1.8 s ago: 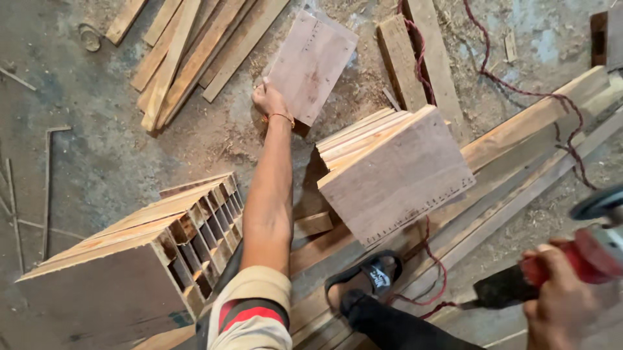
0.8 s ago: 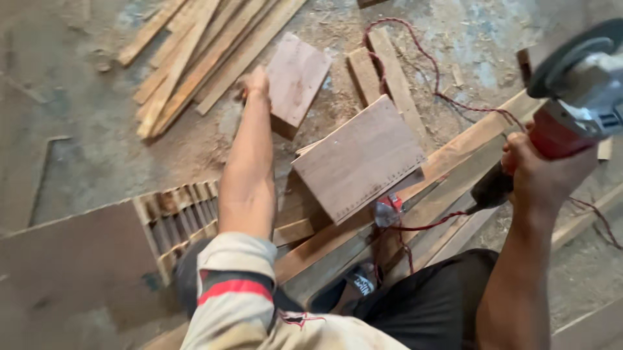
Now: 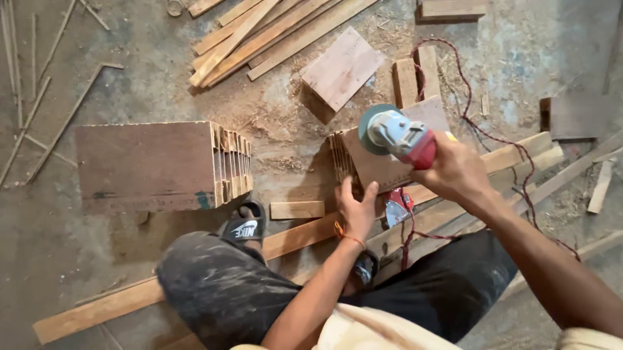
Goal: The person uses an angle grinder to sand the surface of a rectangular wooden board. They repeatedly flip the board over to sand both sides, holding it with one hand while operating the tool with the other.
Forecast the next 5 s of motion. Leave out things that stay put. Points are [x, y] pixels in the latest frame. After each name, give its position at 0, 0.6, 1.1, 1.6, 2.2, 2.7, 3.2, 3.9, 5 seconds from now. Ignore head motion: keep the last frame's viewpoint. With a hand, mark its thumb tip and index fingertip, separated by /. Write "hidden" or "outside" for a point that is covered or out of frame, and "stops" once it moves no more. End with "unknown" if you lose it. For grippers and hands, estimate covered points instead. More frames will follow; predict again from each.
red and silver angle grinder: [411, 144] [395, 154] [415, 153] [468, 140] [415, 171] [418, 181] [450, 159] [486, 342] [387, 198]
rectangular plywood board with nail marks: [394, 151] [394, 151] [394, 151] [394, 151] [394, 151] [394, 151] [394, 151] [433, 181] [404, 184]
left hand: [376, 185]/[351, 175] [387, 199]/[360, 188] [382, 206]/[357, 195] [384, 204]/[362, 197] [378, 220]/[362, 219] [377, 222]/[361, 226] [381, 227]/[365, 227] [419, 188]/[422, 168] [361, 224]/[344, 208]
right hand: [412, 173]/[426, 142] [402, 182]/[418, 157] [418, 183]/[437, 159] [461, 170]/[482, 147] [415, 185]/[431, 170] [421, 202]/[437, 184] [449, 181]/[468, 165] [465, 345]/[473, 349] [376, 216]/[401, 206]

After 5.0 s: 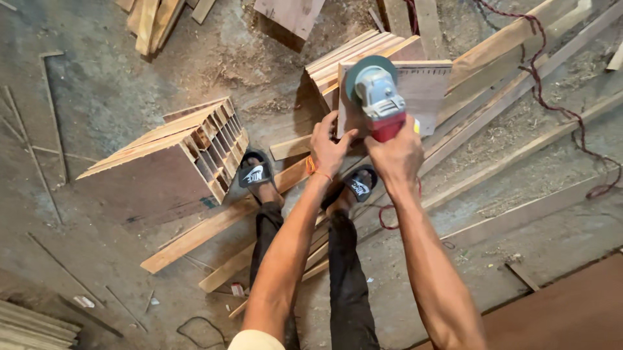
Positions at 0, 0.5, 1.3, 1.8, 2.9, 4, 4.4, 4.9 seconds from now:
red and silver angle grinder: [383, 109] [429, 103] [377, 114] [468, 121] [451, 146] [482, 157] [458, 216] [466, 228]
rectangular plywood board with nail marks: [401, 97] [388, 101] [402, 103] [393, 106] [392, 104] [387, 102] [373, 90] [385, 93]
left hand: [356, 131]/[337, 112] [353, 134]/[337, 113] [348, 139]/[339, 113] [342, 144]/[340, 117] [339, 141]/[339, 115] [345, 126]/[325, 101] [438, 84]/[451, 73] [388, 54]/[371, 45]
right hand: [367, 136]/[399, 117] [410, 132]/[444, 116] [369, 141]/[396, 124] [445, 144]/[482, 133] [434, 164]/[464, 155] [455, 169]/[478, 166] [441, 220]/[452, 219] [449, 233]/[466, 228]

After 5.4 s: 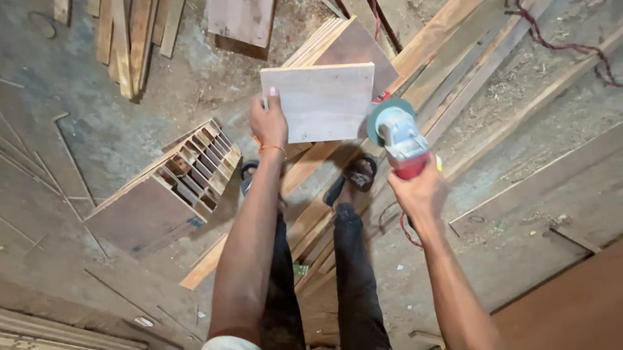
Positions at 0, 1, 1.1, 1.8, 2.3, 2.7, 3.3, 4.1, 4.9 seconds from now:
red and silver angle grinder: [407, 153] [413, 203] [407, 192] [301, 113] [344, 87] [308, 106] [317, 100] [342, 98] [442, 111]
rectangular plywood board with nail marks: [317, 102] [263, 50] [228, 31] hidden hidden hidden hidden [221, 40] [221, 40]
left hand: [273, 89]/[269, 100] [218, 81]/[230, 82] [209, 70]/[223, 78] [324, 129]/[307, 130] [325, 127]/[305, 132] [325, 126]/[307, 131] [323, 129]/[306, 132] [321, 129]/[303, 135] [298, 83]/[286, 66]
right hand: [391, 169]/[420, 151] [394, 216]/[418, 206] [389, 208]/[417, 194] [306, 133]/[319, 107] [342, 114]/[355, 91] [312, 127]/[324, 102] [323, 120]/[336, 96] [353, 115]/[362, 90] [421, 129]/[437, 121]

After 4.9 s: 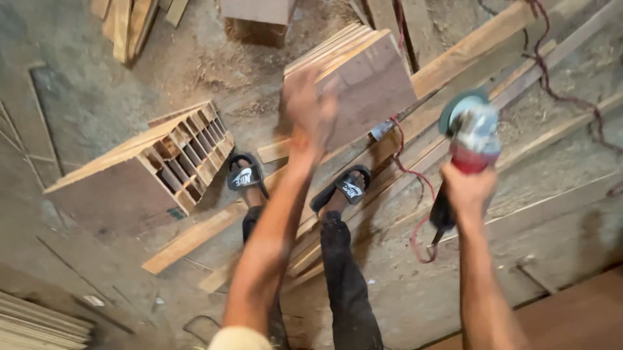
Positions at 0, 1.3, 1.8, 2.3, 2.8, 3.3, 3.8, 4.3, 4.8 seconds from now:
red and silver angle grinder: [471, 151] [397, 149] [338, 111] [431, 95] [340, 115] [417, 87] [371, 119] [405, 117] [374, 141]
left hand: [335, 91]/[327, 71] [330, 136]/[312, 124] [325, 135]/[312, 123] [327, 136]/[313, 125] [327, 136]/[313, 125] [325, 136]/[312, 125] [332, 147]/[313, 124] [326, 147]/[315, 126] [325, 145]/[314, 125]
right hand: [448, 164]/[463, 159] [377, 171]/[407, 152] [339, 132]/[359, 112] [413, 128]/[449, 107] [341, 137]/[363, 115] [401, 117]/[435, 94] [365, 143]/[389, 121] [395, 146]/[421, 125] [370, 163]/[389, 144]

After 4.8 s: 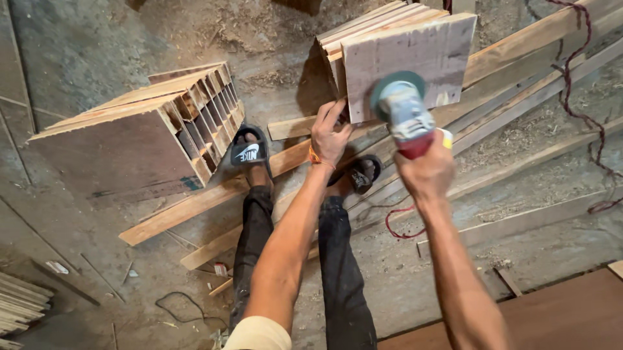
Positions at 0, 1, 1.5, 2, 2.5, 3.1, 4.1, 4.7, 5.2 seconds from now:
red and silver angle grinder: [410, 126] [438, 110] [479, 124] [490, 130] [448, 185] [371, 110] [462, 90] [423, 84] [468, 149]
rectangular purplish-brown plywood board: [407, 68] [406, 75] [406, 74] [399, 78] outside hidden hidden hidden hidden
left hand: [349, 124]/[343, 100] [348, 127]/[343, 105] [364, 129]/[345, 104] [363, 117]/[342, 113] [286, 28]/[269, 23] [357, 124]/[333, 115] [357, 126]/[337, 123] [349, 129]/[335, 124] [373, 68]/[373, 49]
right hand: [402, 149]/[426, 131] [419, 138]/[451, 121] [449, 145]/[482, 132] [461, 138]/[486, 134] [426, 191]/[444, 185] [361, 135]/[387, 117] [438, 117]/[470, 95] [408, 112]/[442, 89] [444, 156]/[451, 158]

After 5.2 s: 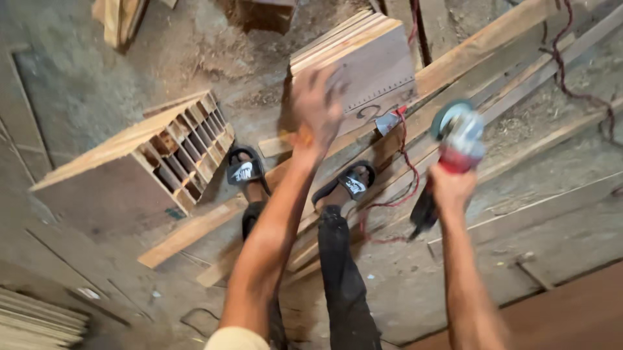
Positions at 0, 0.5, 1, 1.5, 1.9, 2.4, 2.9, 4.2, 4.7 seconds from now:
red and silver angle grinder: [458, 156] [430, 219] [438, 195] [350, 112] [380, 74] [378, 88] [441, 149] [386, 138] [397, 155]
plywood board with dark stain and scribble: [362, 83] [366, 79] [358, 91] [374, 88] [365, 98] [353, 98] [369, 98] [370, 91] [376, 96]
left hand: [341, 88]/[338, 70] [387, 45]/[383, 31] [321, 105]/[296, 102] [366, 143]/[362, 137] [368, 141]/[360, 142] [312, 121]/[295, 104] [325, 108]/[315, 90] [310, 119]/[308, 89] [312, 113]/[315, 96]
right hand: [434, 164]/[442, 166] [413, 224]/[424, 220] [415, 202]/[439, 194] [342, 133]/[370, 114] [375, 102]/[401, 75] [363, 119]/[395, 92] [419, 163]/[447, 160] [367, 160]/[401, 149] [379, 172]/[404, 168]

